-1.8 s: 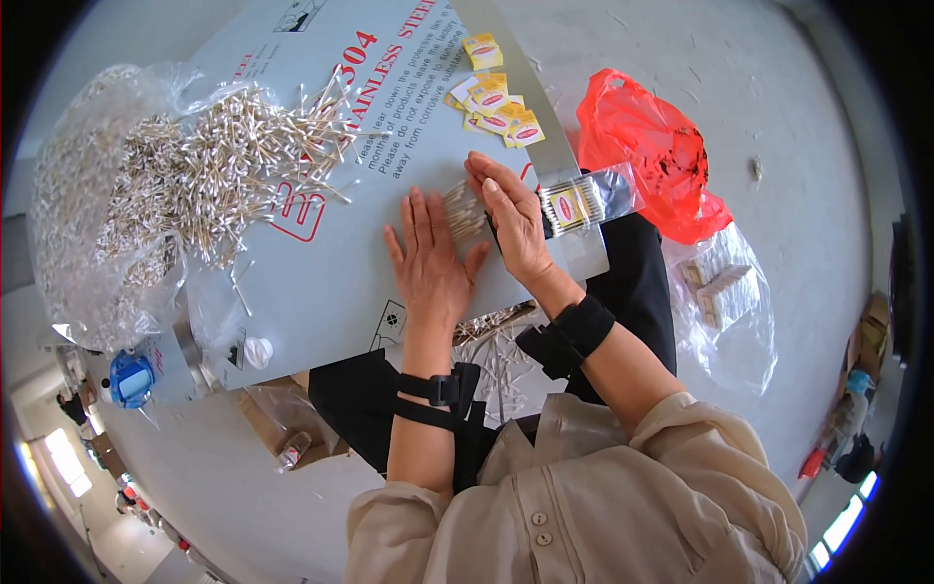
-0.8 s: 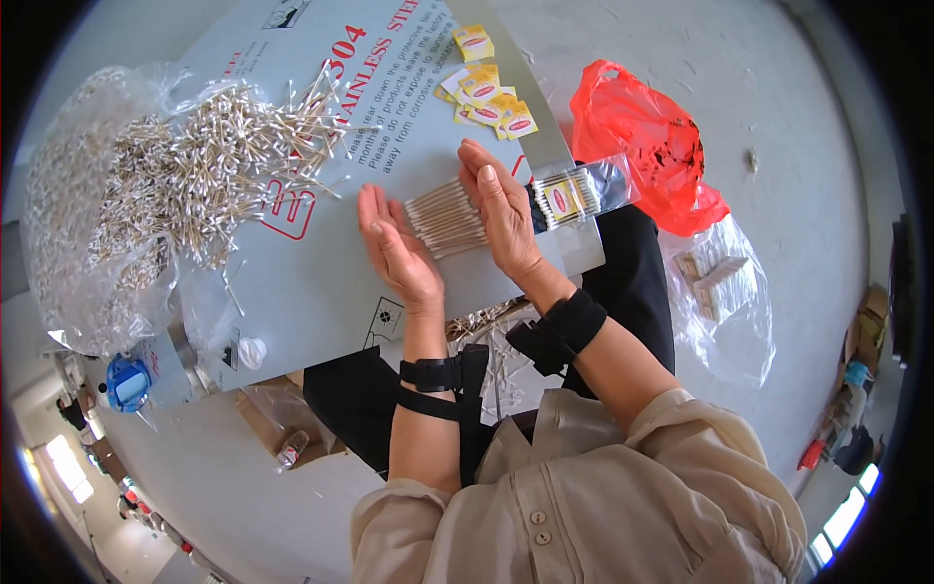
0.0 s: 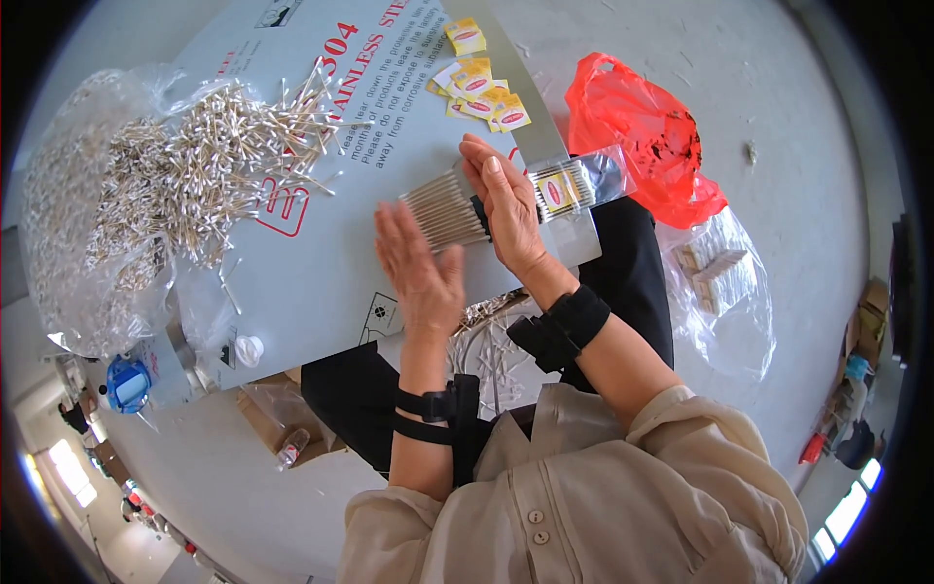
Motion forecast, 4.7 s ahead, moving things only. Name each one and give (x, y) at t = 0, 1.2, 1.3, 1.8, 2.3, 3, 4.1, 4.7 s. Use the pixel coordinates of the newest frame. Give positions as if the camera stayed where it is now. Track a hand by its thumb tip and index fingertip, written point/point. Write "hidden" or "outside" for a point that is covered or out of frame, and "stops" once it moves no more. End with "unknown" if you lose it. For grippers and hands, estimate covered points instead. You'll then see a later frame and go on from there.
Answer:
row of cotton swabs: (442, 212) (469, 223) (471, 230) (466, 229) (461, 227) (468, 225) (468, 225) hidden
left hand: (466, 243)/(399, 201) (443, 195)/(444, 189) (445, 201)/(442, 190) (424, 221)/(401, 191) (407, 223)/(392, 190) (466, 266)/(461, 258) (453, 240)/(395, 195) unknown
right hand: (493, 156)/(463, 146) (524, 181)/(499, 161) (523, 184)/(499, 162) (504, 188)/(484, 161) (509, 174)/(484, 153) (552, 226)/(537, 221) (524, 186)/(505, 163) (520, 238)/(513, 232)

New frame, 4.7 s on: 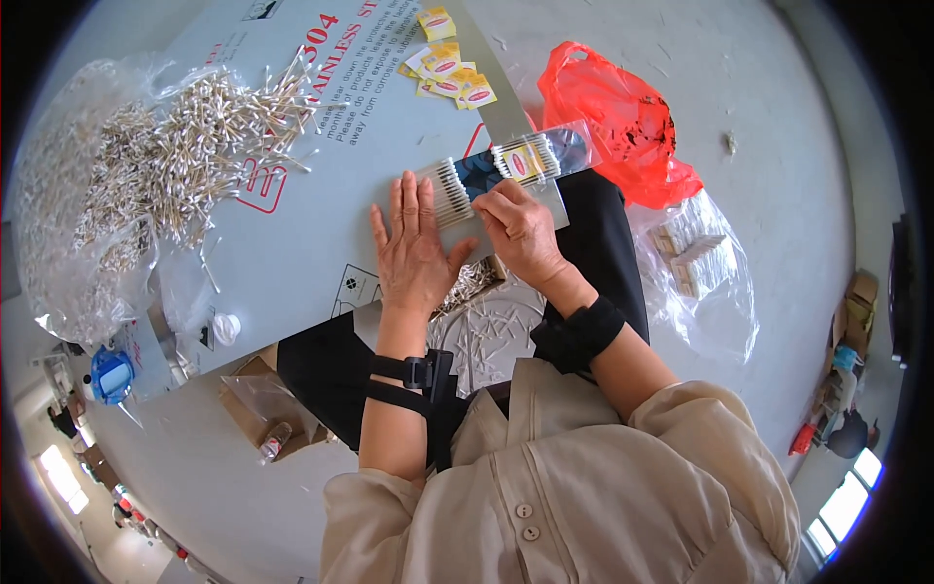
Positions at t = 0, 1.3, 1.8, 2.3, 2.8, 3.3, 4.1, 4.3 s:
small bunch of spare cotton swabs: hidden hidden hidden hidden hidden (433, 169) (415, 152) (415, 152)
right hand: (488, 212)/(481, 206) (482, 206)/(470, 192) (480, 204)/(468, 191) (476, 199)/(467, 188) (473, 187)/(464, 170) (467, 180)/(463, 171) (476, 221)/(466, 171) (479, 201)/(471, 154)

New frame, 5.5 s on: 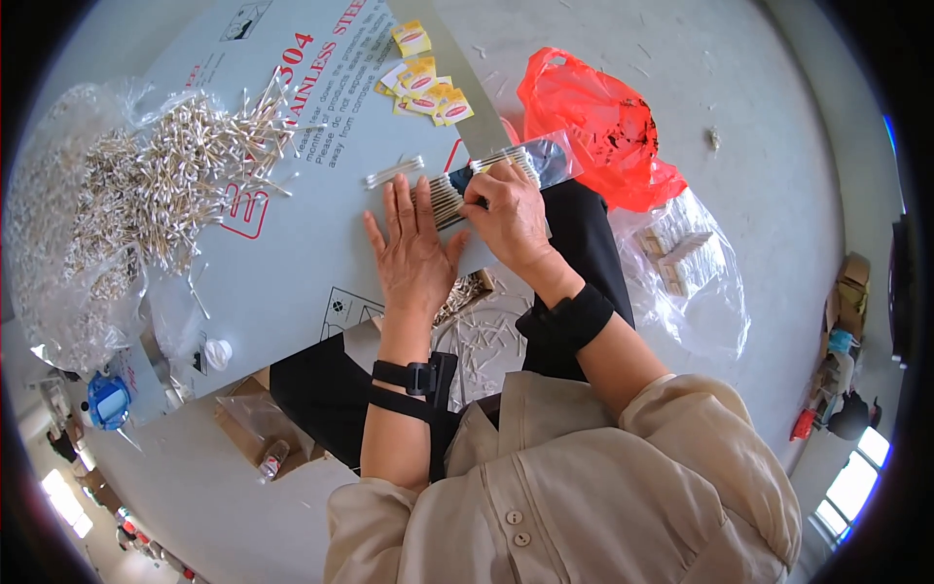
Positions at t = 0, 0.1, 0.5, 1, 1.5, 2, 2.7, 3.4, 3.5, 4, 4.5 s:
row of cotton swabs: (435, 204) (436, 205) (435, 205) (437, 204) (441, 203) (441, 203) hidden hidden hidden hidden (466, 191)
clear swab packet with yellow label: (521, 166) (521, 166) (521, 166) (521, 166) (521, 166) (507, 173) (498, 174) stops
right hand: (470, 210)/(473, 200) (470, 211)/(472, 202) (471, 207)/(476, 205) (478, 177)/(466, 163) (472, 175)/(459, 148) (512, 162)/(514, 129) (502, 202)/(507, 150) (510, 157)/(515, 127) unknown

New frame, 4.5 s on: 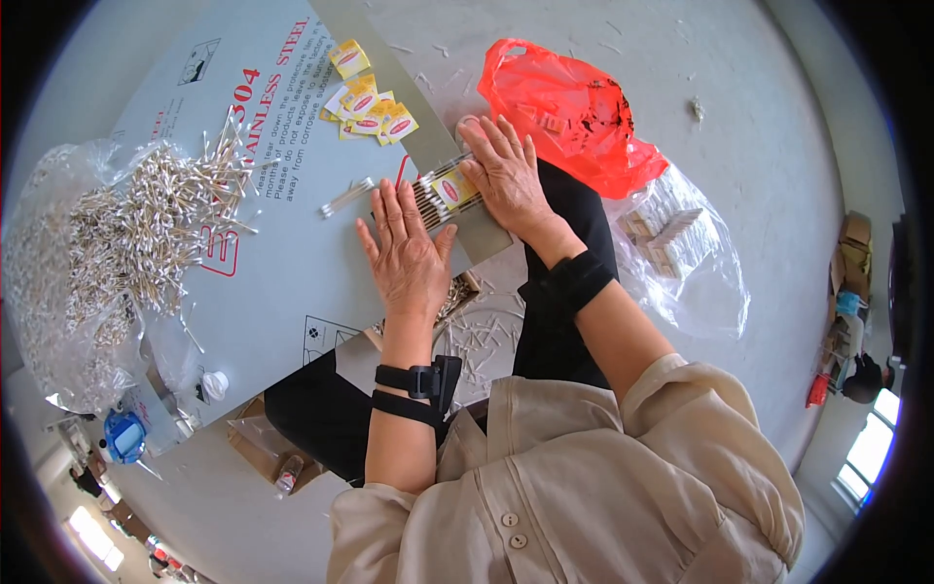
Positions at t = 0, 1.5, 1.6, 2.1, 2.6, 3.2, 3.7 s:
left hand: (451, 225)/(400, 183) (466, 220)/(410, 175) (466, 219)/(410, 176) (461, 211)/(400, 173) (401, 210)/(361, 184) (386, 207)/(364, 180) (384, 196)/(367, 170)
right hand: (464, 165)/(464, 129) (454, 199)/(449, 145) (453, 201)/(449, 146) (452, 209)/(448, 148) (499, 161)/(497, 171) (475, 155)/(477, 158) (474, 157)/(475, 162)

